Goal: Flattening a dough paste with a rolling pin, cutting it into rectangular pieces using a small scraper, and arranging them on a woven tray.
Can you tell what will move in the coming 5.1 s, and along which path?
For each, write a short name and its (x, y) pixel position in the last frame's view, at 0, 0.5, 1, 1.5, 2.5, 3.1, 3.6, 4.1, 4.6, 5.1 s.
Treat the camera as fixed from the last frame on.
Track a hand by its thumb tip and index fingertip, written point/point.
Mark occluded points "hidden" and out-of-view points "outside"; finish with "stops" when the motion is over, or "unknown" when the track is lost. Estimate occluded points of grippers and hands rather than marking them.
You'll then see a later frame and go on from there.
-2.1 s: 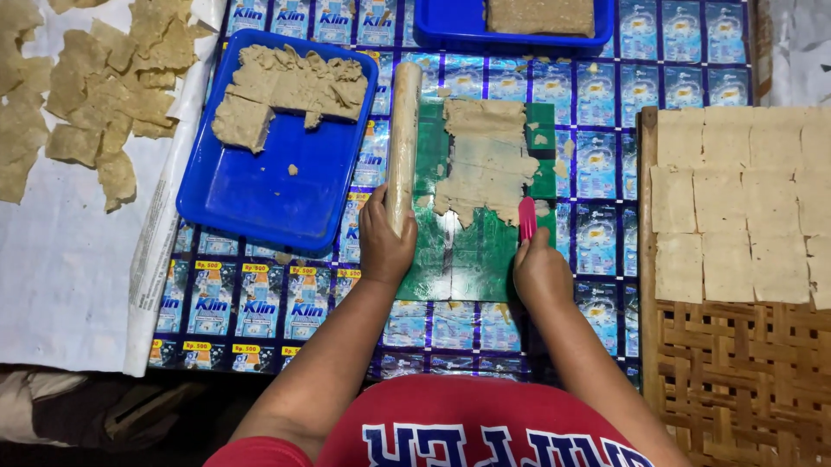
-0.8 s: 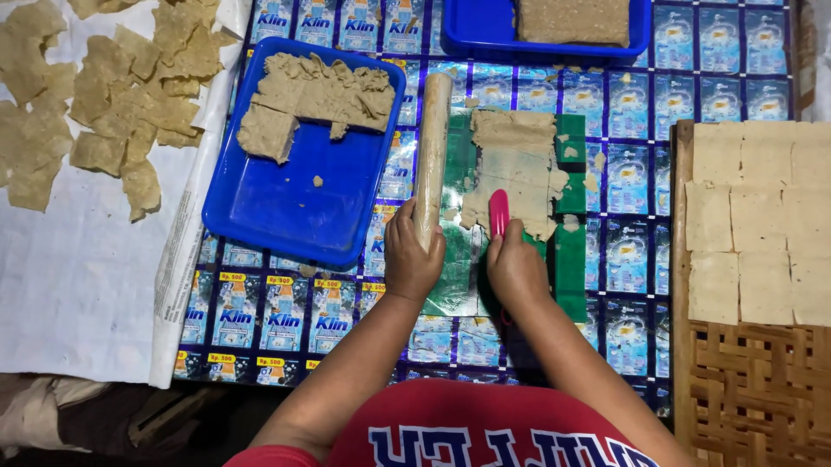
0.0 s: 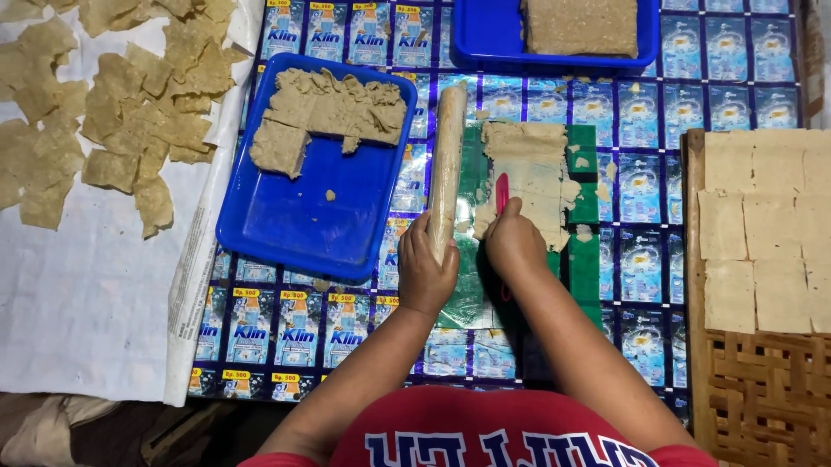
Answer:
pink plastic scraper: (503, 202) (593, 185) (623, 183) (592, 179) (621, 221) (584, 219) (539, 213) (600, 237) (567, 249) (610, 246)
right hand: (500, 219)/(511, 214) (601, 203)/(600, 189) (640, 186)/(631, 190) (592, 183)/(592, 184) (630, 232)/(631, 230) (588, 226)/(589, 226) (542, 220)/(540, 220) (604, 256)/(605, 248) (571, 268)/(571, 260) (610, 256)/(598, 240)

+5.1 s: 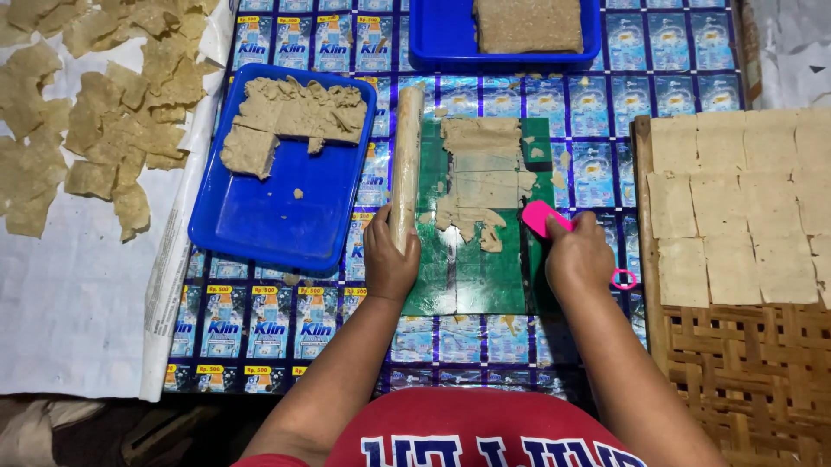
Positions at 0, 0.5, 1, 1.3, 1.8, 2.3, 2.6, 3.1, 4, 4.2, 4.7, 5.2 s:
pink plastic scraper: (561, 232) (567, 186) (542, 190) (567, 232) (525, 199) (563, 227) (548, 226) (548, 228) (538, 211) (555, 217) (571, 226) (571, 226)
rectangular dough piece: (486, 189) (486, 189) (486, 189) (486, 189) (500, 184) (497, 190) (502, 187) (506, 194) (446, 165) (469, 166) (629, 289) outside
left hand: (413, 233)/(390, 206) (415, 231)/(406, 204) (413, 229)/(405, 202) (421, 226)/(410, 202) (496, 207)/(491, 179) (484, 185)/(485, 179) (490, 186)/(497, 173) (483, 185)/(503, 182) (439, 155)/(440, 148) (458, 168)/(463, 160) (622, 278)/(624, 267) (745, 365)/(740, 349)
right hand: (561, 241)/(550, 228) (576, 196)/(572, 187) (549, 201)/(552, 194) (563, 241)/(556, 225) (522, 190)/(525, 193) (566, 233)/(550, 222) (552, 236)/(539, 221) (548, 236)/(538, 224) (525, 233)/(522, 206) (534, 206)/(522, 195) (664, 306)/(646, 293) outside

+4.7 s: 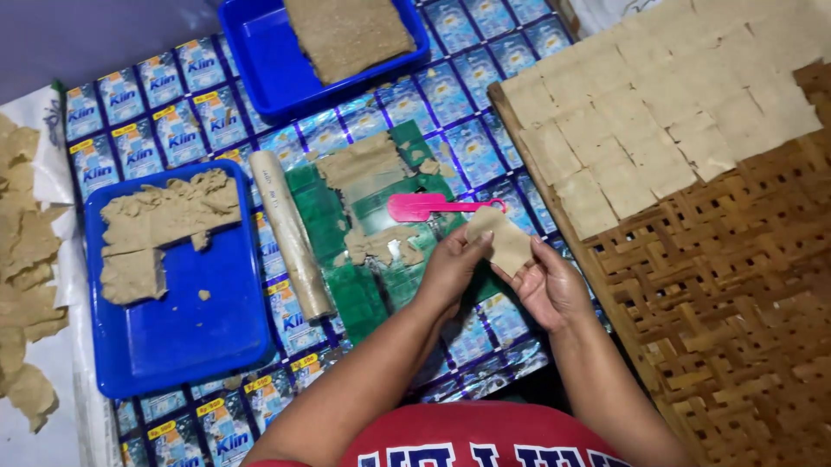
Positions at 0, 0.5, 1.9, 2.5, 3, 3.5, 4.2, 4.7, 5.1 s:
pink plastic scraper: (441, 206) (441, 206) (441, 206) (443, 195) (433, 208) (395, 202) (385, 181) (418, 131) (377, 133)
flattened dough sheet: (365, 174) (365, 174) (365, 174) (365, 174) (365, 174) (365, 174) (353, 159) (353, 152) (340, 161)
rectangular dough piece: (503, 240) (751, 206) (822, 87) hidden hidden hidden hidden hidden hidden
left hand: (488, 234)/(489, 224) (624, 257)/(620, 245) (628, 251)/(633, 239) (397, 265)/(391, 243) (390, 284)/(359, 257) (377, 285)/(352, 256) (369, 235)/(341, 207) (327, 158)/(304, 135) (331, 168)/(326, 156)
right hand: (536, 240)/(520, 237) (798, 213)/(761, 201) outside (448, 190)/(474, 200) (459, 212)/(441, 209) (410, 210)/(394, 203) (400, 183)/(397, 180) (433, 133)/(436, 135) (411, 132)/(392, 132)

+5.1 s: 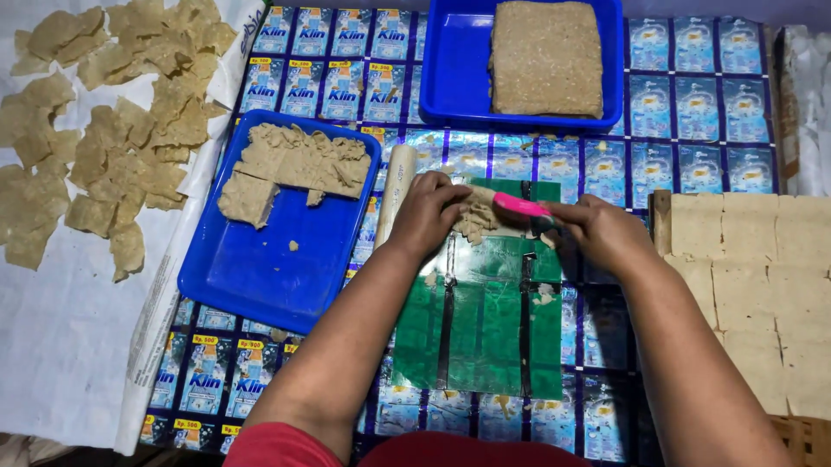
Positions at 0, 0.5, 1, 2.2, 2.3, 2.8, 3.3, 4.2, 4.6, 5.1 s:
rolling pin: (392, 208) (392, 208) (392, 208) (476, 226) (479, 228) (481, 247) (479, 274) (483, 281) (483, 251) (478, 251)
pink plastic scraper: (536, 210) (539, 262) (536, 254) (473, 371) stops
flattened dough sheet: (483, 214) (515, 231) (509, 238) (464, 265) stops
left hand: (466, 210)/(468, 196) (501, 240)/(514, 207) (495, 245)/(510, 209) (452, 218)/(436, 213) (449, 210)/(434, 213) (439, 224)/(441, 194) (446, 273)/(442, 237) (441, 295)/(441, 257) (451, 224)/(445, 191) (437, 216)/(442, 182)
right hand: (570, 225)/(548, 212) (560, 283)/(539, 257) (557, 288)/(543, 256) (512, 195)/(531, 217) (514, 194)/(535, 218) (524, 219)/(530, 190) (508, 271)/(537, 235) (505, 305)/(539, 266) (513, 230)/(541, 198) (509, 219)/(530, 191)

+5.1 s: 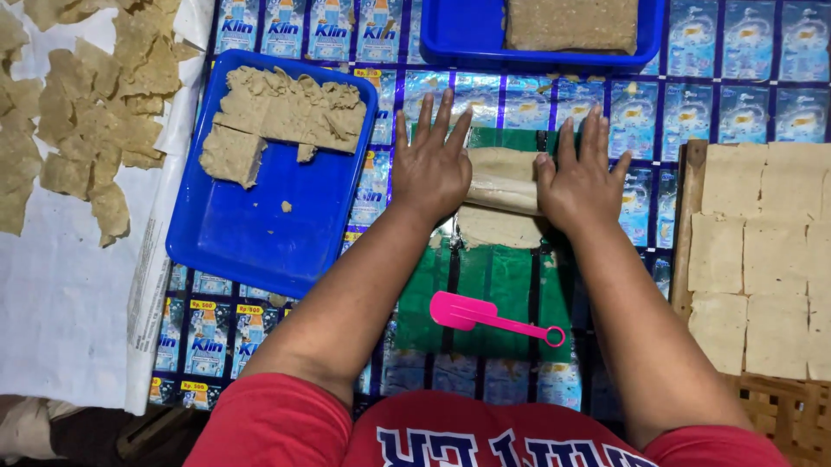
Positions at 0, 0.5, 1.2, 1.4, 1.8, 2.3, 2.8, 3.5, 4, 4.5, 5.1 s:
rolling pin: (501, 193) (495, 241) (498, 189) (501, 169) (496, 202) (498, 240) (508, 183) (497, 179) (493, 206) (498, 230) (497, 211)
left hand: (461, 151)/(468, 112) (451, 247)/(454, 207) (462, 145)/(452, 107) (457, 110)/(434, 66) (459, 176)/(453, 141) (456, 261)/(451, 218) (470, 137)/(452, 91) (466, 122)/(447, 80) (467, 190)/(451, 148) (460, 254)/(453, 211) (459, 257)/(439, 221)
right hand: (542, 156)/(567, 124) (527, 258)/(562, 217) (536, 146)/(554, 108) (538, 99)/(567, 60) (534, 174)/(558, 134) (529, 257)/(572, 214) (545, 129)/(579, 83) (529, 124)/(568, 81) (522, 193)/(565, 148) (514, 258)/(552, 212) (496, 336)/(506, 310)

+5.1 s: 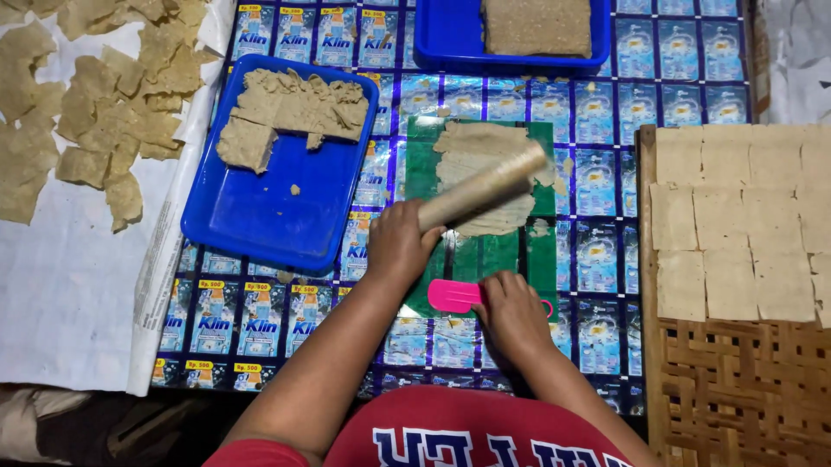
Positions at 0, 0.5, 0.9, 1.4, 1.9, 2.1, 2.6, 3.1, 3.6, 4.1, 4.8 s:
rolling pin: (470, 195) (407, 173) (412, 172) (411, 170) (408, 171) stops
pink plastic scraper: (478, 298) (542, 261) (533, 249) (534, 217) (529, 176) (501, 210) (468, 244) (463, 212) (470, 175) (576, 203) (530, 209)
left hand: (438, 237)/(420, 206) (428, 240)/(425, 199) (426, 239)/(428, 204) (425, 238)/(429, 205) (423, 239)/(425, 205) stops
right hand: (476, 311)/(484, 286) (538, 278)/(549, 281) (530, 266)/(541, 268) (531, 234)/(540, 235) (528, 191)/(537, 196) (499, 228)/(510, 230) (466, 265)/(476, 266) (463, 229)/(472, 231) (475, 195)/(483, 196) (583, 208)/(583, 206) (538, 215)/(536, 213)

